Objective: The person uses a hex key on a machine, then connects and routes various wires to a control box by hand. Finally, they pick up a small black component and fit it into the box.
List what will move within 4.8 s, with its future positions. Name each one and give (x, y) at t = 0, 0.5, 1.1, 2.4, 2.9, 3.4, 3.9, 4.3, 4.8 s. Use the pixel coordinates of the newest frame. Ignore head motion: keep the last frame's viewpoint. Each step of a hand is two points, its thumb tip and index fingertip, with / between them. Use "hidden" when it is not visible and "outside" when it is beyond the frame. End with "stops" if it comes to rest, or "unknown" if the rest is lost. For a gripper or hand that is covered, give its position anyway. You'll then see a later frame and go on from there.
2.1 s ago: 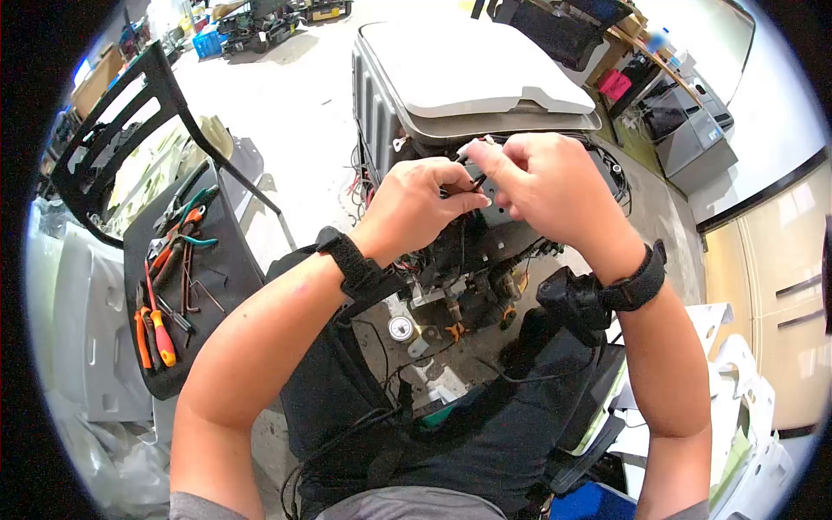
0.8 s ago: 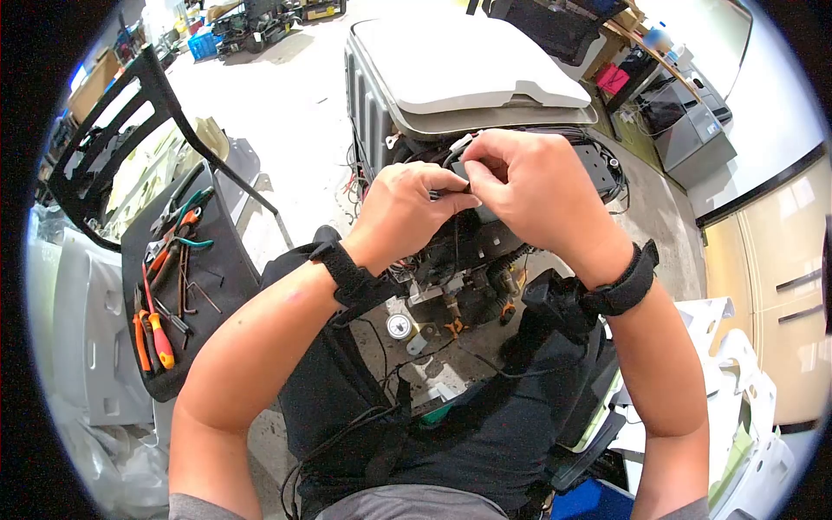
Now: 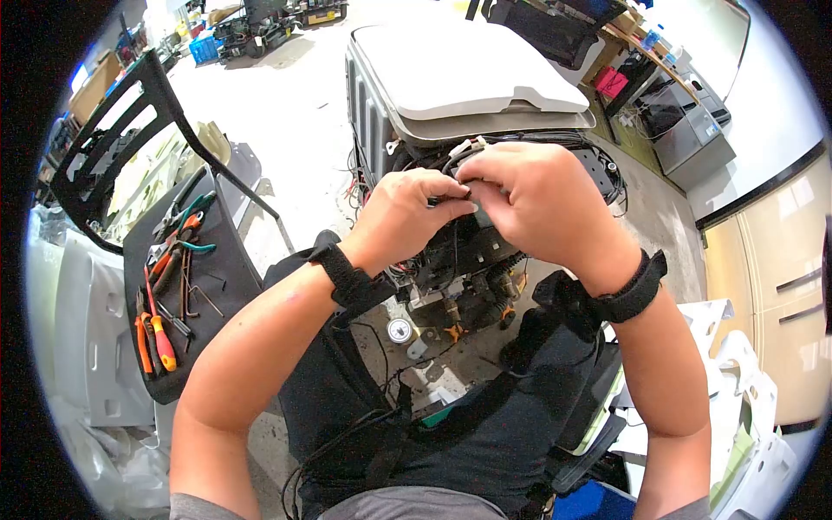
right hand: (475, 192)/(470, 189) (474, 176)/(467, 176) (495, 175)/(496, 175) (464, 179)/(485, 181) (471, 172)/(482, 158) (482, 184)/(474, 179) (486, 168)/(478, 153) (464, 177)/(487, 175) (470, 188)/(465, 165)

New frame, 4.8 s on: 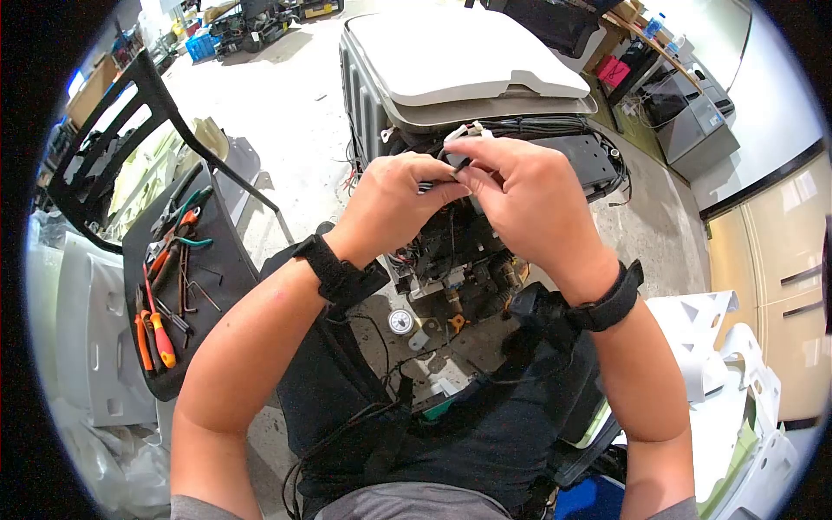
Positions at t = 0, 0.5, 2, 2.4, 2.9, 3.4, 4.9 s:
black hex key: (452, 205) (455, 213) hidden hidden hidden hidden (471, 294)
left hand: (452, 191)/(448, 178) (467, 188)/(456, 178) (438, 213)/(433, 205) (435, 216)/(430, 206) (432, 198)/(424, 187) unknown
right hand: (465, 172)/(459, 148) (464, 159)/(463, 134) (523, 181)/(525, 168) (531, 198)/(535, 185) (533, 204)/(539, 193) (508, 229)/(513, 213) (457, 286)/(467, 260)

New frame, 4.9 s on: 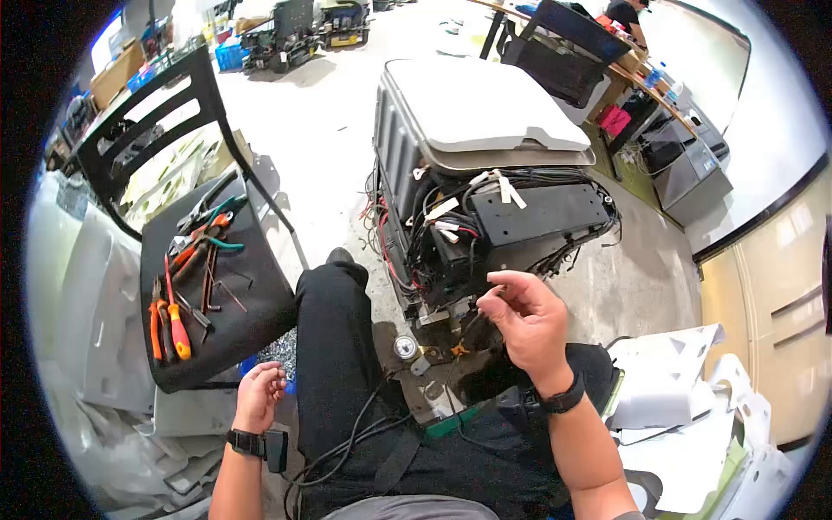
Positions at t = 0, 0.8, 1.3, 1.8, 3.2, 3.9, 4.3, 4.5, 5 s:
black hex key: (491, 305) (524, 344) (523, 342) (575, 293) (579, 294) (580, 299) (579, 310) (579, 320) (529, 246)
grey machine with white lid and black control box: (477, 178) (477, 178) (480, 176) (480, 179) (459, 188) (466, 188) stops
left hand: (272, 368)/(276, 364) (445, 233)/(431, 208) (451, 238)/(435, 212) (438, 233)/(428, 210) (444, 274)/(438, 229) (426, 248)/(449, 214) (435, 253)/(451, 228) (454, 260)/(452, 226) (471, 287)/(451, 229)
right hand: (481, 298)/(489, 279) (541, 310)/(533, 307) (538, 306)/(531, 305) (594, 263)/(580, 263) (604, 259)/(588, 254) (602, 272)/(587, 269) (597, 285)/(584, 282) (597, 291)/(587, 289) (570, 226)/(562, 227)

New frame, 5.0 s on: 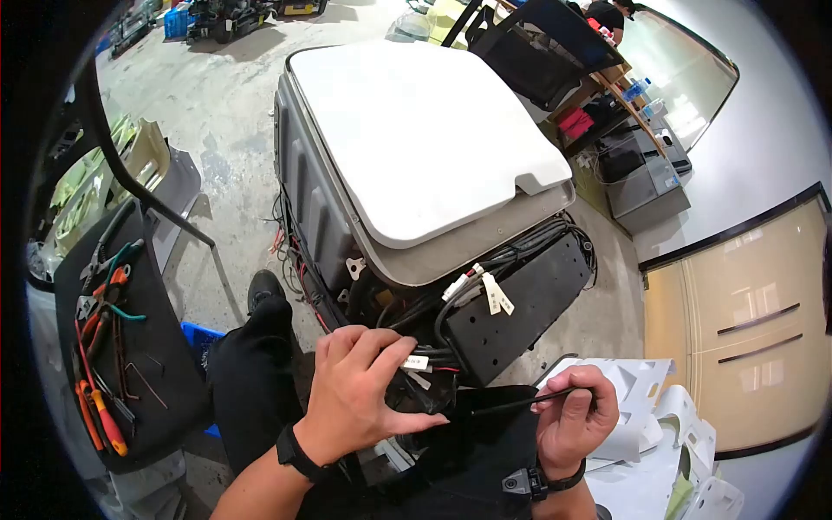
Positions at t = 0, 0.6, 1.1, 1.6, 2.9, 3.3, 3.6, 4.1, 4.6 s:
black hex key: (523, 402) (497, 354) (477, 349) (472, 344) hidden hidden hidden (482, 344) hidden
left hand: (435, 418)/(409, 344) (432, 422)/(408, 349) (430, 419)/(414, 354) (431, 420)/(412, 353) (462, 349)/(457, 337) (449, 345)/(452, 334) (457, 343)/(453, 334) stops
right hand: (583, 392)/(569, 374) (539, 354)/(542, 339) (474, 362)/(490, 332) (482, 349)/(482, 327) (490, 346)/(478, 349) (473, 337)/(489, 340) (473, 335)/(487, 344) (498, 329)/(491, 347) (497, 335)/(495, 343)

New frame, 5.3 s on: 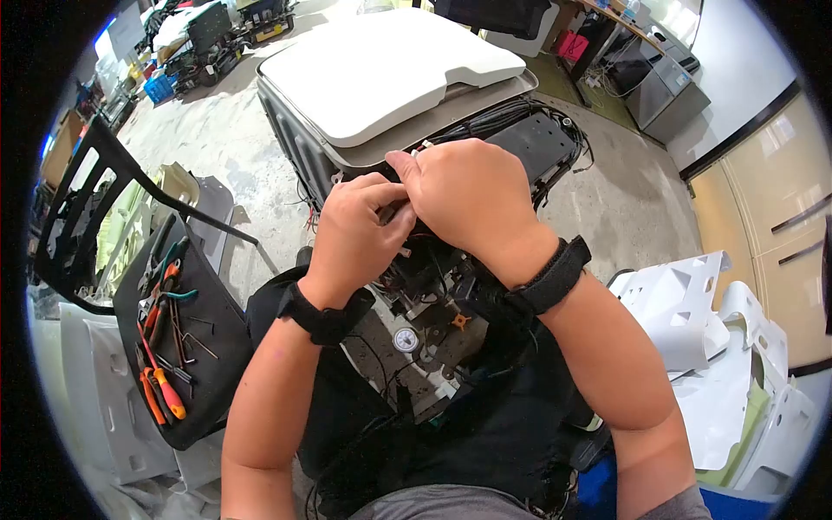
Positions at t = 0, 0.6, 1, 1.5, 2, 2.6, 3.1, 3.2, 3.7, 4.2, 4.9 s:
black hex key: hidden hidden hidden hidden hidden (398, 182) (383, 173) (381, 190) (369, 212) (365, 208) (379, 220)
left hand: (409, 207)/(409, 196) (406, 192)/(412, 185) (447, 190)/(439, 193) (460, 199)/(449, 188) (418, 178)/(430, 160) (407, 200)/(400, 193) (370, 170)/(376, 162) (357, 201)/(366, 195) (346, 223)/(351, 214) (340, 219)/(347, 213) (351, 233)/(359, 220)
right hand: (398, 163)/(431, 184) (420, 156)/(431, 187) (421, 167)/(426, 178) (422, 168)/(435, 183) (414, 177)/(421, 182) (437, 164)/(439, 174) (483, 236)/(475, 234) (479, 243)/(472, 242) (438, 277)/(436, 267) (430, 266)/(420, 244) (425, 286)/(420, 277)

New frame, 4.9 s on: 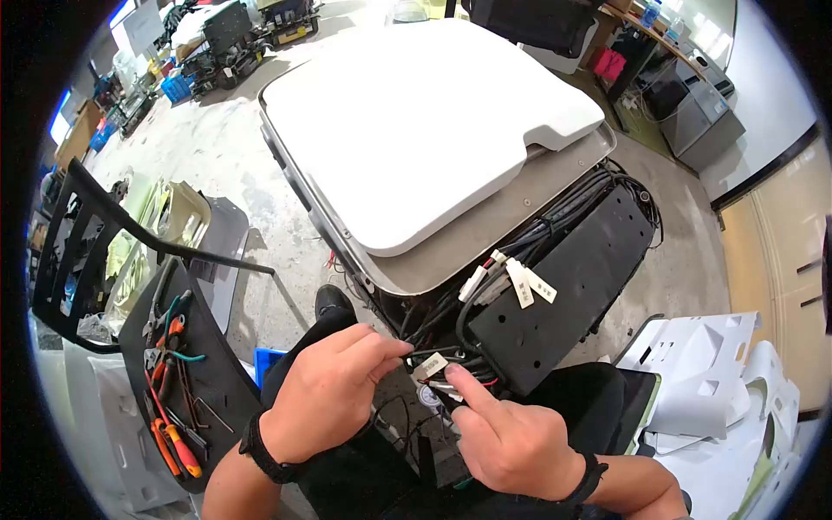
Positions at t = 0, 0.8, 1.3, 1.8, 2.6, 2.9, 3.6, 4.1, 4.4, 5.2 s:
left hand: (389, 365)/(401, 353) (374, 353)/(406, 343) (360, 352)/(388, 335) (376, 354)/(404, 339) (373, 354)/(406, 342) (382, 352)/(411, 341) (385, 343)/(418, 337) (380, 355)/(416, 340) (381, 365)/(415, 348) (408, 359)/(397, 361)
right hand: (476, 424)/(473, 421) (472, 421)/(476, 421) (472, 425)/(464, 402) (466, 424)/(459, 397) (466, 426)/(460, 398) (469, 427)/(463, 401) stops

